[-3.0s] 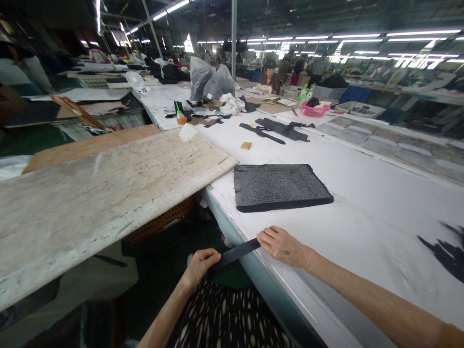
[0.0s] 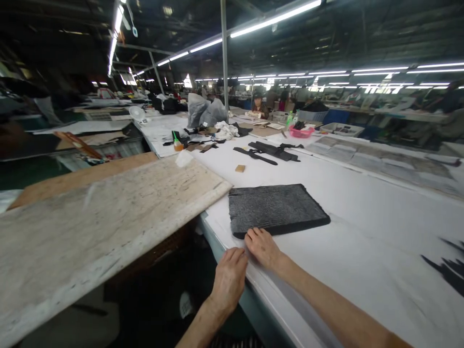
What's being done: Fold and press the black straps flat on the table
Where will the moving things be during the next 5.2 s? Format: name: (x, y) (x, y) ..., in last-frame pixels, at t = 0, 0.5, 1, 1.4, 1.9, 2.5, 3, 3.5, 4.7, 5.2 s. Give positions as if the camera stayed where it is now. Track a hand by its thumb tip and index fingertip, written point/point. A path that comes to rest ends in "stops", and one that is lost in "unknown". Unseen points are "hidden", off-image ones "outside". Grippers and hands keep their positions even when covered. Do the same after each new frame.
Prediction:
black fabric strap: (283, 229) (283, 229) (283, 229) (283, 228) (337, 218) (415, 243) (307, 251) (305, 255) (300, 260) (299, 260)
left hand: (243, 262)/(249, 261) (241, 256)/(249, 247) (249, 255)/(257, 246) (242, 249)/(249, 241) (236, 248)/(249, 237) (236, 241)/(245, 235) (267, 244)/(266, 249) (249, 263)/(256, 250) (244, 268)/(250, 266) (225, 269)/(242, 261)
right hand: (251, 240)/(248, 243) (257, 242)/(254, 244) (257, 231)/(254, 237) (257, 228)/(252, 230) (365, 213)/(374, 217) (454, 226)/(462, 231) (282, 255)/(277, 259) (275, 258)/(267, 254) (262, 266)/(259, 264) (260, 267)/(253, 262)

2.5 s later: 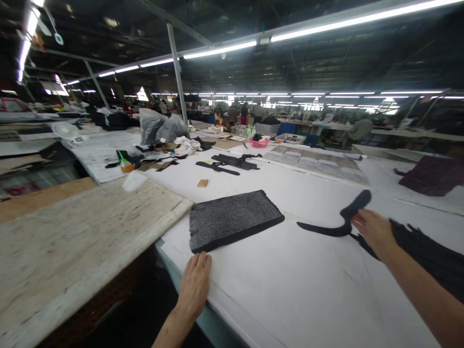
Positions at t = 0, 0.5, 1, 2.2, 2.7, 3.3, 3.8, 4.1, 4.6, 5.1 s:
black fabric strap: (344, 226) (267, 257) (266, 262) (262, 268) (261, 268) (255, 272) (248, 277) (243, 283) (234, 298) (209, 320)
left hand: (198, 267)/(209, 257) (227, 262)/(228, 266) (213, 288)/(220, 270) (208, 296)/(215, 291) (185, 304)/(206, 289) (201, 293)/(201, 308) (192, 302)/(190, 317) (188, 309)/(187, 323) (178, 328)/(174, 342) outside
right hand: (357, 208)/(362, 211) (244, 268)/(240, 274) (238, 274)/(230, 272) (227, 287)/(224, 286) (225, 288)/(217, 285) (215, 296)/(209, 295) (230, 285)/(226, 287) (239, 283)/(233, 285) (245, 284)/(239, 287) (222, 300)/(220, 304)

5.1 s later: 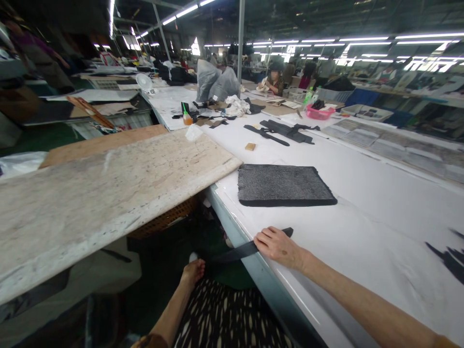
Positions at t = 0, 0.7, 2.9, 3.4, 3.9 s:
black fabric strap: (245, 250) (259, 247) hidden hidden hidden
left hand: (210, 253)/(205, 261) (252, 243)/(247, 252) unknown
right hand: (260, 242)/(258, 244) (277, 238)/(272, 238) unknown

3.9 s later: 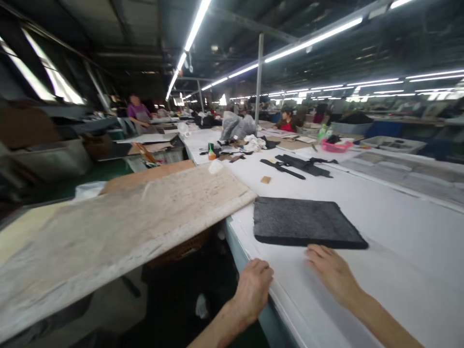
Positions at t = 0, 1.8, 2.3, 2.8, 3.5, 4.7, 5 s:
black fabric strap: hidden (299, 245) (299, 245) (354, 280) (339, 281) (333, 286) (333, 286)
left hand: (269, 278)/(275, 284) (270, 246)/(270, 245) (268, 249)/(273, 248) (290, 260)/(295, 276) (271, 276)/(283, 266) (266, 272)/(277, 277) (267, 273)/(275, 280)

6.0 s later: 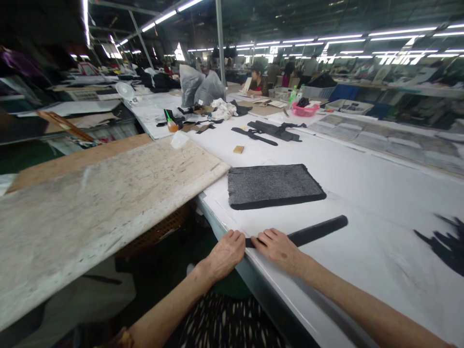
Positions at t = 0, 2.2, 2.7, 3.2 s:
black fabric strap: (296, 239) hidden hidden (264, 249)

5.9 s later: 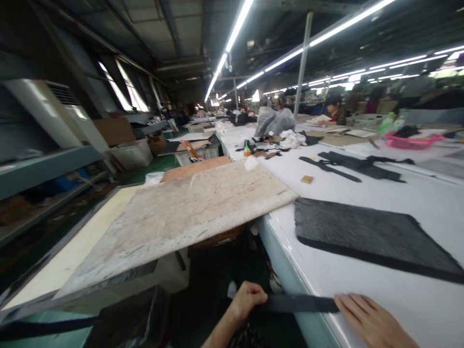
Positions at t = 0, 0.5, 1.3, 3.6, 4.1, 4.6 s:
black fabric strap: (299, 304) (279, 297) (310, 296) hidden hidden hidden
left hand: (266, 298)/(263, 306) (264, 291)/(258, 304) (298, 287)/(293, 300) unknown
right hand: (360, 313)/(332, 300) (357, 304)/(342, 300) (334, 297)/(345, 313) unknown

